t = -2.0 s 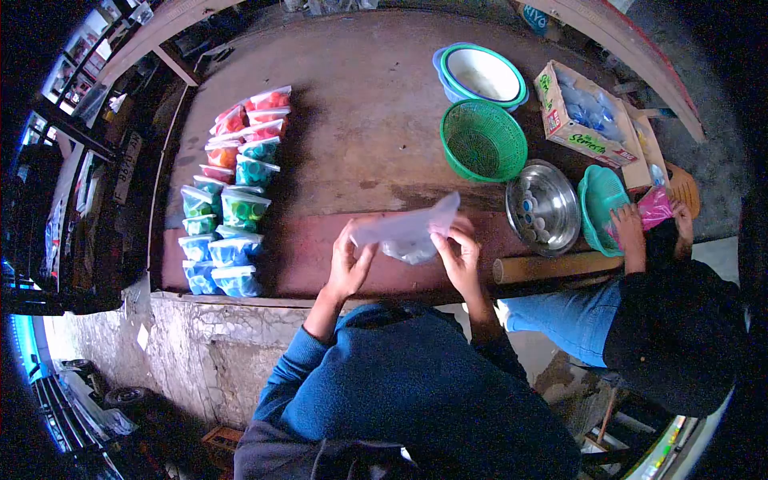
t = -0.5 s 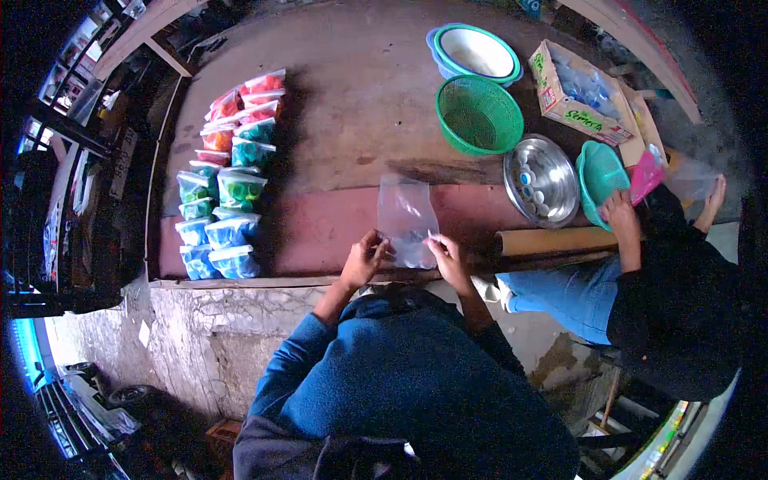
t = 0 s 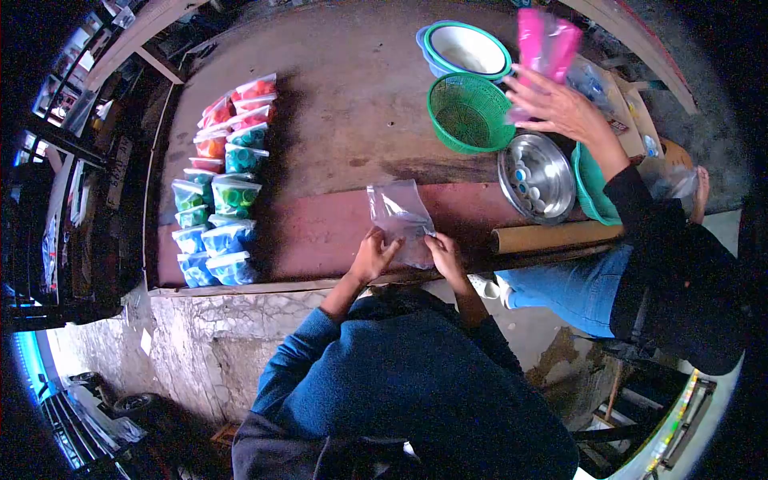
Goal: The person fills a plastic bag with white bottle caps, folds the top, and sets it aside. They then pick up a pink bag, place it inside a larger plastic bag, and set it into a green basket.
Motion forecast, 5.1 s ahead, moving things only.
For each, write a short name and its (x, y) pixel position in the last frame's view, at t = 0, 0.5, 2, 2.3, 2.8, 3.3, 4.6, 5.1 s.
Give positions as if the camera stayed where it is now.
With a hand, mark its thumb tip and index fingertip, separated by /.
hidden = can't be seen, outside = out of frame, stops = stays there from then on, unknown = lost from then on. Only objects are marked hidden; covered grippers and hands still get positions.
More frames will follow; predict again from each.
clear plastic bag of white bottle caps: (402, 226) (397, 220) (399, 184) (401, 188) (397, 195) (401, 200) (400, 195) (396, 229)
left hand: (398, 240)/(384, 243) (398, 234)/(392, 235) (385, 203)/(387, 199) (374, 192)/(381, 193) (366, 183)/(369, 188) (369, 187)/(374, 192) (371, 191)/(373, 194) (370, 225)/(370, 228)
right hand: (427, 236)/(427, 235) (427, 228)/(423, 228) (416, 201)/(415, 195) (424, 200)/(425, 200) (416, 209)/(423, 205) (428, 189)/(425, 189) (433, 189)/(419, 185) (422, 219)/(414, 215)

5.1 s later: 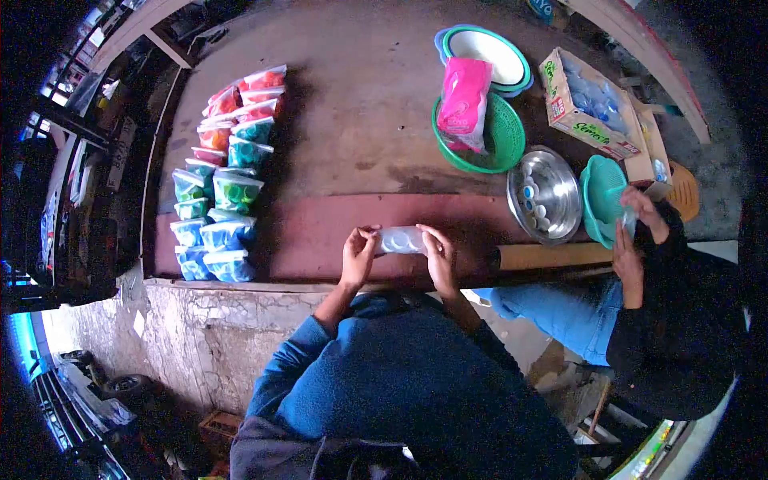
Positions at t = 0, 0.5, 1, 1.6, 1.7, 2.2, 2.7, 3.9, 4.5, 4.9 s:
left hand: (373, 234)/(373, 237) (369, 248)/(367, 249) (367, 276)/(364, 276) (364, 288)/(362, 282) (365, 287)/(363, 282) (365, 272)/(364, 265) (365, 271)/(363, 268) (370, 268)/(367, 263) (368, 255)/(366, 249) (365, 256)/(362, 252)
right hand: (427, 232)/(418, 227) (430, 256)/(431, 245) (423, 278)/(421, 270) (422, 286)/(423, 281) (422, 284)/(424, 281) (424, 274)/(425, 268) (422, 279)/(421, 271) (422, 267)/(423, 260) (420, 253)/(421, 246) (422, 254)/(423, 244)

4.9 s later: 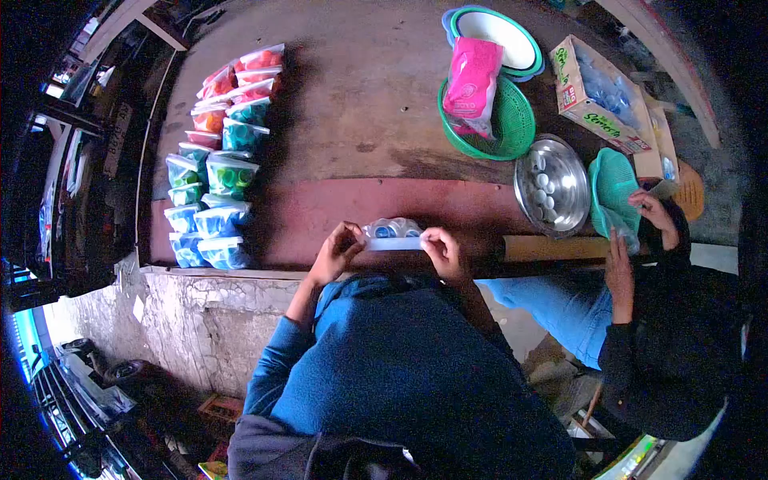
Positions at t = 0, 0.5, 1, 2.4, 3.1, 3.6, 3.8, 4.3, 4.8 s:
clear plastic bag of white bottle caps: (392, 233) (392, 233) (390, 239) (387, 258) (387, 260) (384, 260) (383, 258) (371, 257) (300, 252)
left hand: (364, 244)/(361, 240) (366, 249)/(365, 241) (360, 272)/(359, 266) (364, 285)/(361, 280) (363, 288)/(364, 283) (364, 285)/(363, 276) (361, 284)/(359, 272) (339, 246)/(342, 242) (258, 238)/(259, 231)
right hand: (424, 243)/(425, 232) (425, 247)/(427, 240) (415, 280)/(416, 270) (418, 283)/(418, 276) (421, 279)/(420, 274) (415, 279)/(416, 274) (414, 272)/(415, 267) (395, 249)/(391, 248) (314, 237)/(308, 242)

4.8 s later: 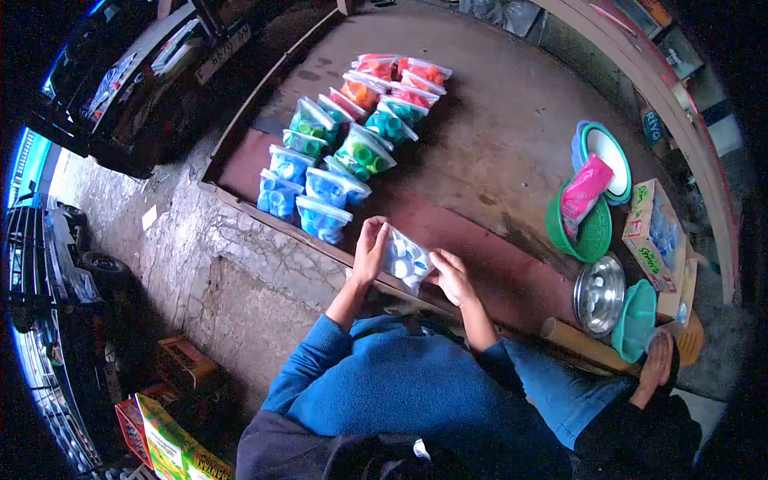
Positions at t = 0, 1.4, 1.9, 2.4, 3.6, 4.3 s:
clear plastic bag of white bottle caps: (406, 259) (379, 243) stops
pink pack of plastic bags: (583, 193) (583, 193) (583, 193) (584, 193) (577, 228) (588, 239)
left hand: (386, 227)/(387, 222) (342, 220)/(330, 203) (421, 236)/(413, 218) (474, 258)/(471, 241) (590, 231)/(586, 218) (584, 280)/(593, 273)
right hand: (434, 253)/(425, 254) (418, 241)/(423, 234) (524, 286)/(528, 282) (580, 230)/(602, 222) (575, 251)/(574, 242) (605, 265)/(609, 255)

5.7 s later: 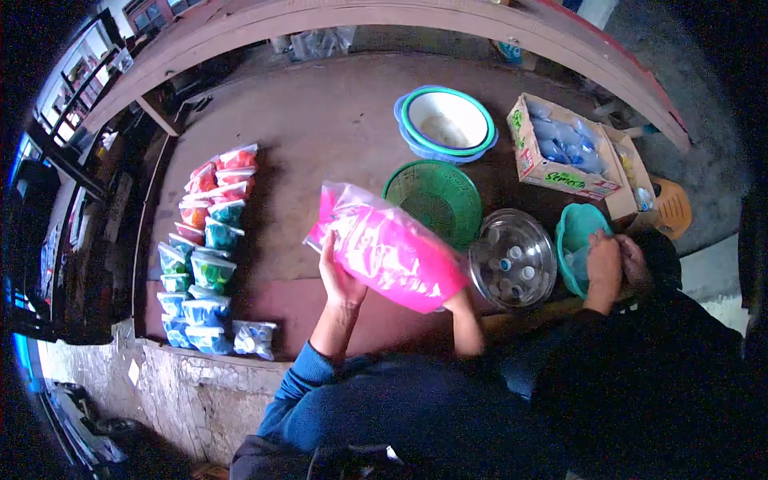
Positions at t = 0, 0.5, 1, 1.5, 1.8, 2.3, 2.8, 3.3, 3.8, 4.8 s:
pink pack of plastic bags: (386, 250) (390, 249) (378, 254) (370, 247) (375, 248) (398, 236) (455, 223) stops
empty clear plastic bag: hidden hidden hidden hidden hidden (507, 248) (499, 273) (453, 299) (377, 326) (349, 370)
left hand: (330, 234)/(351, 219) (338, 239)/(353, 225) (332, 240)/(348, 226) (322, 240)/(333, 226) (325, 239)/(338, 225) (355, 223)/(369, 214) (407, 205)/(425, 211) (395, 327)/(406, 301) (294, 314)/(303, 300) (278, 379)/(266, 369)
right hand: (436, 261)/(439, 241) (420, 261)/(424, 238) (450, 233)/(451, 218) (440, 234)/(440, 224) (429, 257)/(437, 237) (539, 261)/(558, 253) (507, 310)/(525, 304) (489, 297)/(505, 276) (467, 319)/(477, 309) (444, 347)/(454, 334)

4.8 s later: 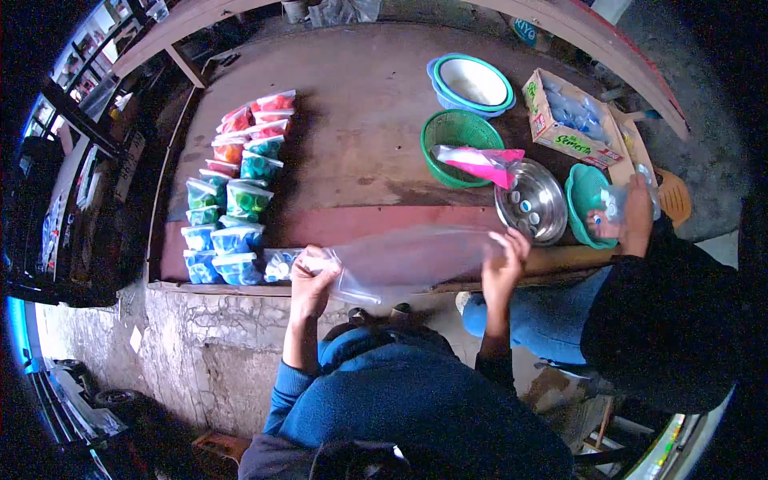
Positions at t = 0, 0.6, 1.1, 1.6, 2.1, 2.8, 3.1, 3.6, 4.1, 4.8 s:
empty clear plastic bag: (408, 262) (360, 284) (390, 272) (431, 263) (448, 248) (442, 214) (459, 208) (445, 204) (454, 214) (450, 221)
left hand: (337, 271)/(324, 262) (381, 316)/(372, 299) (364, 271)/(369, 269) (418, 258)/(429, 268) (424, 233)/(439, 240) (425, 211)/(435, 212) (442, 217)/(434, 202) (433, 217)/(431, 211) (441, 214)/(432, 213) (445, 229)/(440, 223)
right hand: (487, 249)/(497, 234) (398, 296)/(396, 286) (399, 293)/(402, 287) (441, 253)/(431, 251) (469, 239)/(460, 238) (461, 227)/(466, 208) (472, 220)/(477, 202) (475, 215)/(481, 197) (515, 201)/(516, 198) (454, 234)/(458, 218)

